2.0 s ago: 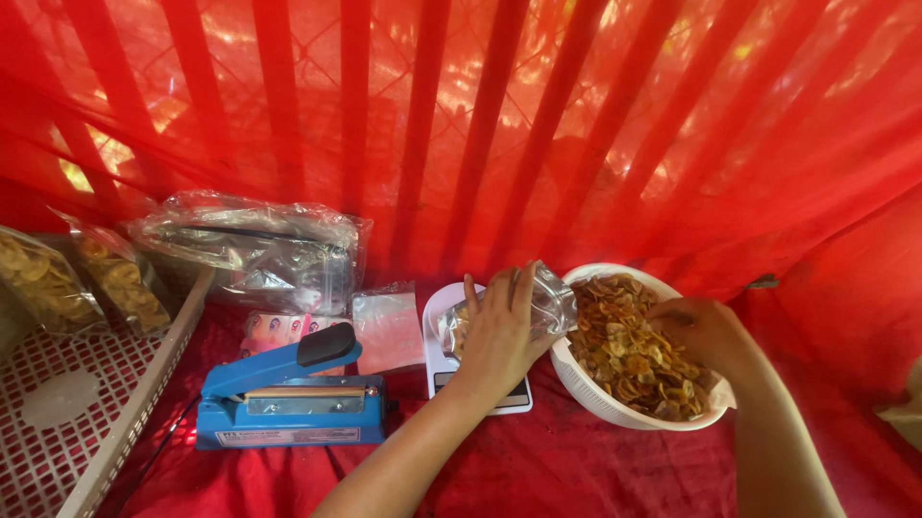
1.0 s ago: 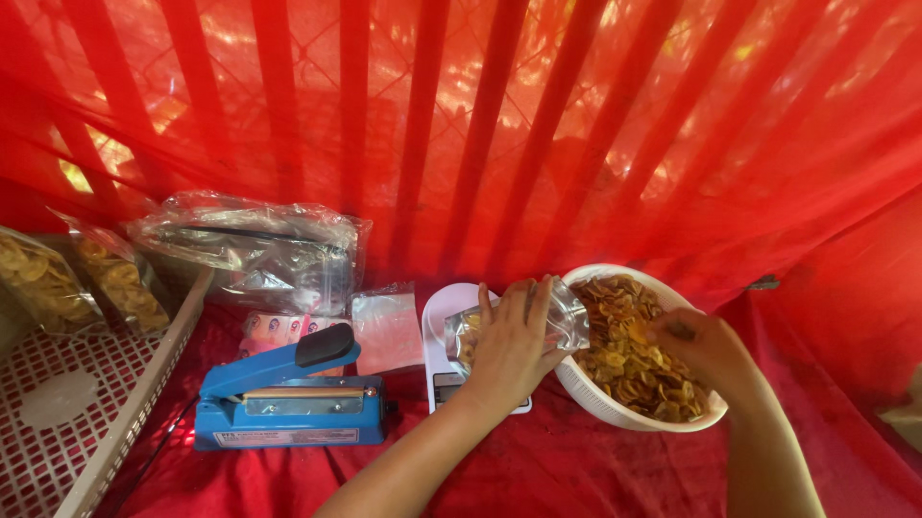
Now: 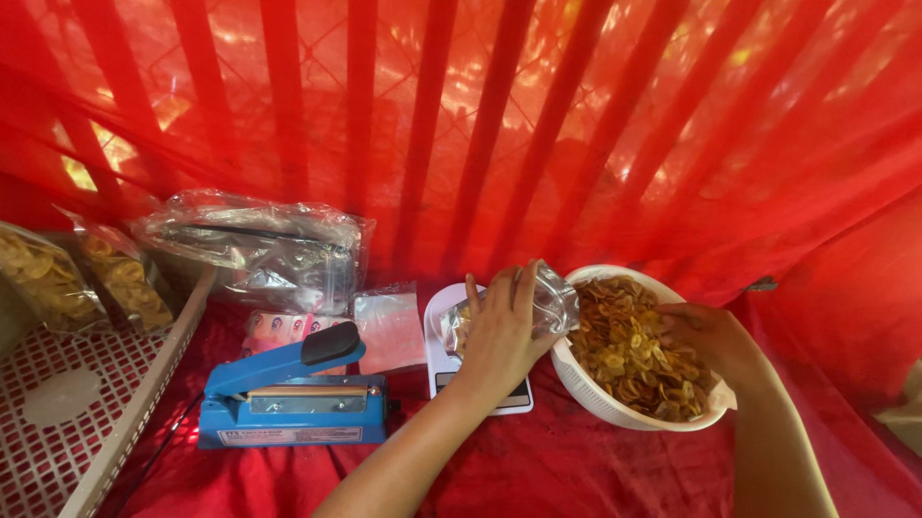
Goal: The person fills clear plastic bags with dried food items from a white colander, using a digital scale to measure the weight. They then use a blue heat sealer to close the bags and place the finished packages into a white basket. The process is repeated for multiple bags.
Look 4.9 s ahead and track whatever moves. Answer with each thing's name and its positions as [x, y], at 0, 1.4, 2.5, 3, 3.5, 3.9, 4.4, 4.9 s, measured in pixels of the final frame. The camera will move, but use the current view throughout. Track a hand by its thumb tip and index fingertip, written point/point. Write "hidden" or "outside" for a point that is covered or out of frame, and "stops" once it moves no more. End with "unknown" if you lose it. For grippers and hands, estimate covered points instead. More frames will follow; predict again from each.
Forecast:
left hand: [559, 335]/[530, 260] [567, 343]/[539, 269] [572, 346]/[542, 271] [566, 338]/[535, 265] [564, 337]/[532, 263] [572, 349]/[544, 276] [572, 346]/[541, 273] [564, 336]/[533, 261]
right hand: [670, 328]/[658, 314] [679, 358]/[670, 349] [678, 339]/[670, 335] [628, 338]/[630, 314] [659, 353]/[656, 341] [639, 369]/[649, 362] [613, 320]/[610, 306] [667, 336]/[661, 324]

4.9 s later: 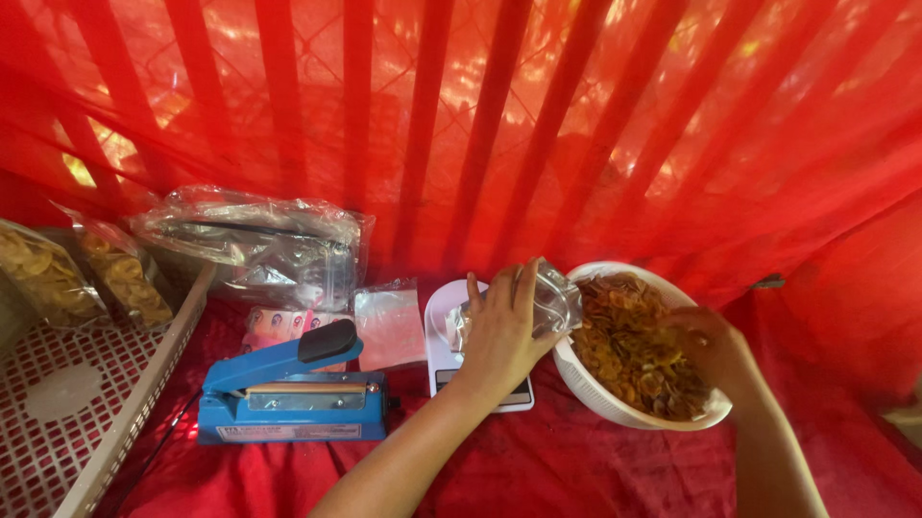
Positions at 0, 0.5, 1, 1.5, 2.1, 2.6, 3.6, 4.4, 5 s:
right hand: [670, 334]/[664, 322] [636, 326]/[634, 310] [672, 369]/[663, 358] [691, 326]/[682, 307] [636, 352]/[631, 313] [683, 326]/[676, 315] [623, 302]/[622, 290] [600, 285]/[592, 268] [643, 349]/[632, 329]

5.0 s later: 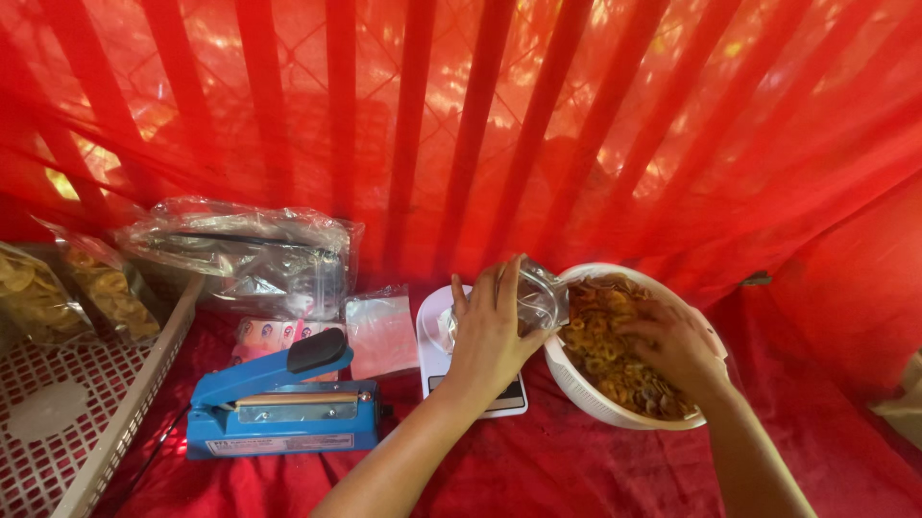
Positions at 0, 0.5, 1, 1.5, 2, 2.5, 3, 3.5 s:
clear plastic bag with dried chips: [513, 302] [518, 307] [513, 304] [516, 306] [515, 306] [522, 314] [530, 321] [506, 297]
pinch of dried banana chips: hidden hidden hidden hidden hidden [609, 336] [606, 289] hidden
left hand: [551, 331]/[516, 252] [556, 335]/[524, 259] [553, 332]/[516, 255] [555, 336]/[521, 259] [554, 337]/[519, 260] [558, 343]/[527, 266] [568, 352]/[536, 274] [543, 326]/[507, 248]
right hand: [634, 348]/[623, 329] [592, 372]/[580, 351] [655, 309]/[650, 296] [624, 340]/[618, 328] [641, 343]/[626, 320] [616, 331]/[621, 323] [620, 280]/[610, 282] [576, 369]/[559, 339]

